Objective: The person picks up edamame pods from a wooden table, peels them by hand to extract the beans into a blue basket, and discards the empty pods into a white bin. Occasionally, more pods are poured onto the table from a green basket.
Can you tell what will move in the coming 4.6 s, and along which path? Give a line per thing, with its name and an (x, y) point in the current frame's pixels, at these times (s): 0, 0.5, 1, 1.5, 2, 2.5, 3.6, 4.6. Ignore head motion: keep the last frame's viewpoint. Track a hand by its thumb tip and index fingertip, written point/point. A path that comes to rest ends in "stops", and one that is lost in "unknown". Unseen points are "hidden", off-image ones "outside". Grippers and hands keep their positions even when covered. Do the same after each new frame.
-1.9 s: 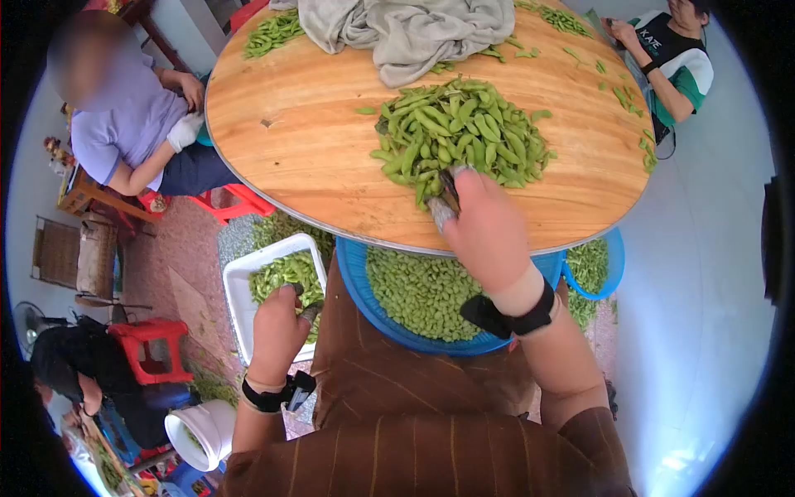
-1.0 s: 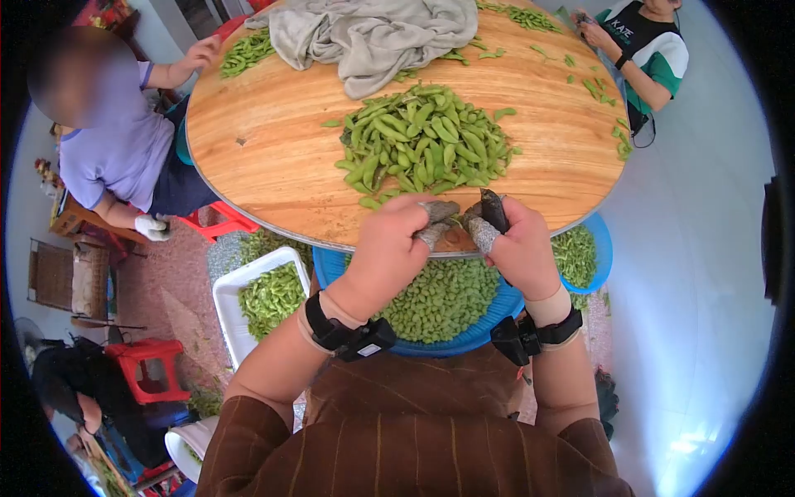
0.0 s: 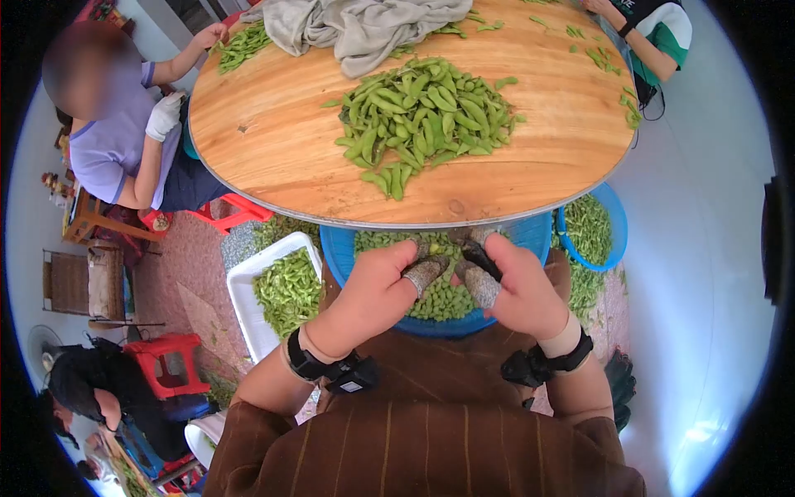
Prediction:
green edamame pod: (437, 248) (433, 254) (441, 272) (426, 270) (434, 268) (433, 267) (441, 289) (434, 305)
left hand: (425, 271)/(432, 266) (411, 283)/(425, 270) (412, 275)/(418, 279) (301, 295)/(308, 282) (428, 288)/(432, 282) (418, 288)/(419, 279) (419, 286)/(437, 297) (423, 315)/(425, 324)
right hand: (469, 278)/(469, 257) (462, 286)/(451, 270) (461, 285)/(449, 281) (447, 286)/(431, 275) (463, 301)/(448, 283) (457, 299)/(441, 280) (467, 295)/(449, 291) (447, 304)/(451, 287)

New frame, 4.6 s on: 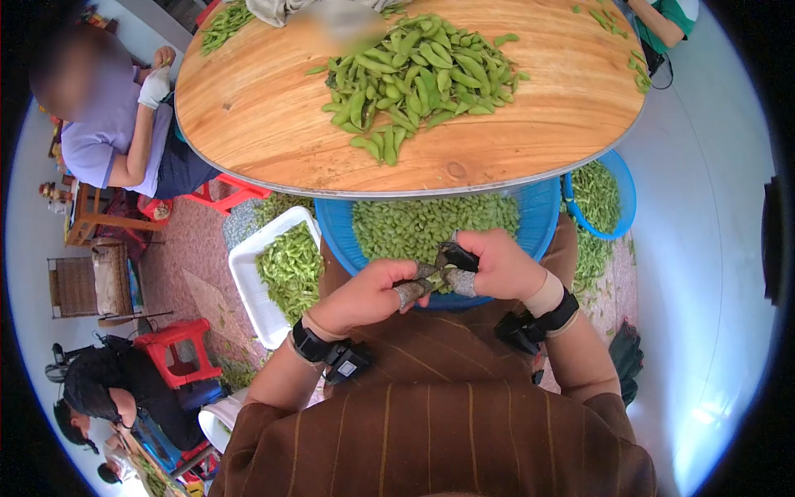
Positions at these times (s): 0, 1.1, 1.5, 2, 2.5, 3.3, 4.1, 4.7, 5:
green edamame pod: hidden hidden hidden hidden hidden (441, 222) (438, 250) (452, 254) (457, 243)
left hand: (424, 290)/(427, 300) (429, 295)/(419, 301) (372, 274)/(378, 274) (320, 265)/(318, 258) (383, 180)/(406, 184) (431, 237)/(436, 227) (425, 269)/(423, 253) (450, 269)/(450, 283) (437, 260)/(442, 274)
right hand: (451, 277)/(454, 258) (439, 281)/(451, 275) (445, 259)/(456, 243) (385, 165)/(391, 141) (416, 205)/(416, 179) (466, 248)/(451, 236) (461, 263)/(449, 263) (469, 255)/(467, 253) (468, 257)/(472, 248)

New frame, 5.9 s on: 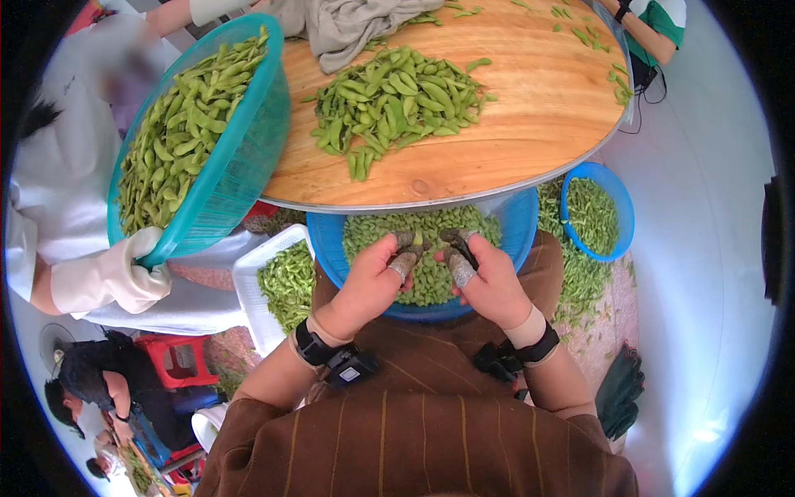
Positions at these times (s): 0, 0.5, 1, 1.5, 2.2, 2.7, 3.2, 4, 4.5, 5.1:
green edamame pod: (419, 237) (432, 243) (433, 245) (426, 254) hidden hidden hidden hidden hidden hidden
green edamame pod: hidden hidden hidden hidden (348, 172) (375, 179) (397, 232) (409, 244) (409, 261) hidden
left hand: (410, 251)/(418, 255) (421, 264)/(420, 258) (412, 266)/(412, 259) (409, 252)/(413, 258) (295, 296)/(286, 272) (355, 237)/(364, 216) (391, 252)/(402, 249) (386, 243)/(396, 262) (396, 263)/(396, 274) (297, 284)/(284, 281)
right hand: (453, 263)/(452, 257) (452, 272)/(442, 262) (446, 263)/(432, 252) (435, 271)/(433, 252) (358, 190)/(361, 170) (379, 192)/(381, 175) (433, 263)/(420, 242) (422, 264)/(415, 250) (418, 273)/(431, 259) (381, 180)/(387, 168)

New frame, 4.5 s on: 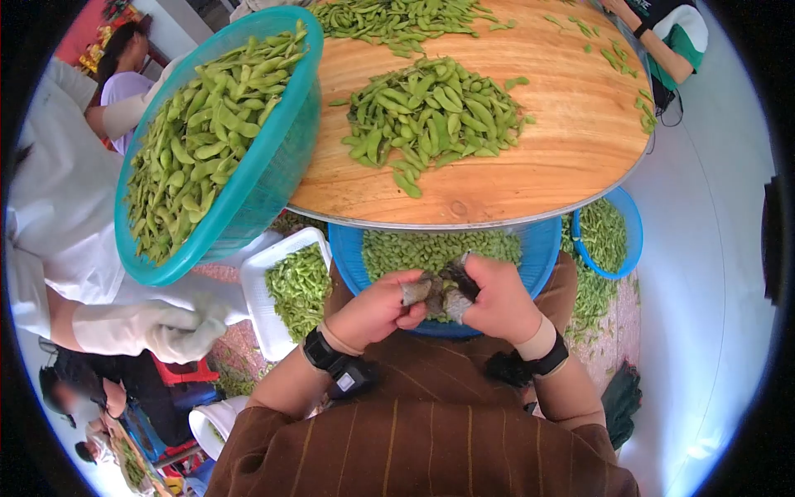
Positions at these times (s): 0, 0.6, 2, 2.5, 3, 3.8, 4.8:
green edamame pod: (406, 185) (400, 185) (436, 198) (456, 235) (453, 255) hidden hidden
left hand: (431, 285)/(430, 297) (319, 297)/(304, 293) (417, 218)/(431, 210) (442, 249)/(444, 250) (437, 269)/(432, 263) (416, 285)/(416, 273) (316, 302)/(321, 280)
right hand: (454, 297)/(467, 283) (422, 201)/(430, 189) (467, 234)/(447, 207) (481, 252)/(458, 238) (473, 275)/(461, 274) (464, 281)/(477, 275) (418, 195)/(440, 187)

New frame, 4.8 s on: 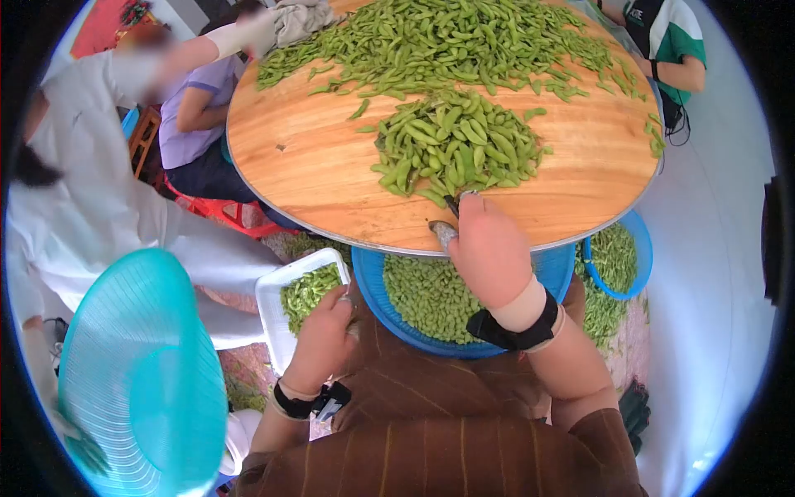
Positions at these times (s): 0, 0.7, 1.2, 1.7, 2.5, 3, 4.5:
green edamame pod: (434, 199) (444, 243) (452, 276) (450, 290) (389, 322) hidden hidden
left hand: (341, 323)/(347, 302) (345, 275)/(321, 265) (443, 293)/(452, 293) (440, 300)/(444, 310) (390, 312)/(395, 319) (356, 312)/(346, 308) (450, 282)/(458, 295)
right hand: (447, 225)/(467, 217) (463, 260)/(463, 253) (479, 304)/(468, 289) (471, 318)/(458, 306) (464, 303)/(463, 291) (487, 189)/(498, 181) (478, 306)/(469, 284)

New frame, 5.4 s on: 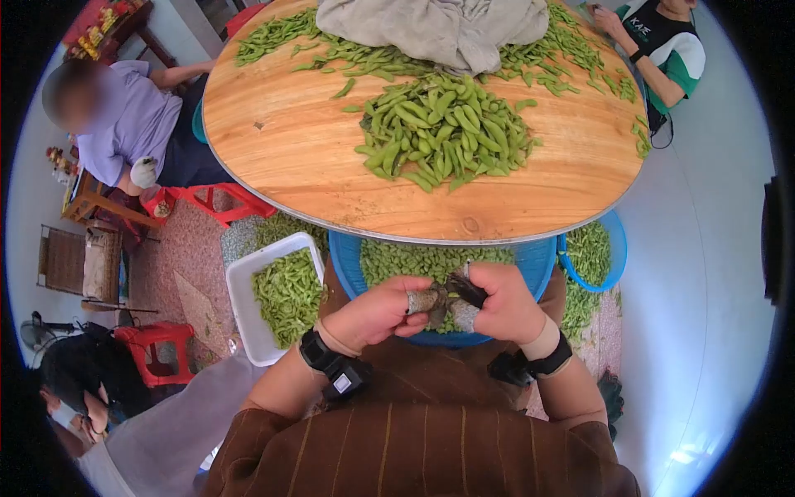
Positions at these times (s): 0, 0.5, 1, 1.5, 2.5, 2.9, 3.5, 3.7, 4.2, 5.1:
green edamame pod: (445, 298) (349, 291) hidden hidden hidden hidden hidden hidden hidden hidden
green edamame pod: hidden hidden hidden (450, 233) (442, 267) (444, 276) (431, 311) hidden hidden hidden
green edamame pod: hidden hidden (411, 186) (411, 186) (411, 186) (411, 186) (411, 186) (411, 186) (400, 188) (436, 247)
left hand: (437, 294)/(437, 303) (341, 301)/(339, 312) (381, 248)/(382, 228) (427, 263)/(437, 255) (426, 285)/(423, 278) (427, 291)/(433, 300) (419, 330)/(420, 333) (402, 321)/(400, 331) (333, 286)/(326, 276) (418, 262)/(425, 252)
right hand: (452, 308)/(465, 292) (468, 282)/(461, 263) (460, 209)/(453, 181) (480, 267)/(472, 226) (461, 295)/(448, 283) (459, 299)/(460, 288) (442, 323)/(448, 314) (433, 313)/(439, 302) (428, 207)/(424, 192) (469, 274)/(451, 250)

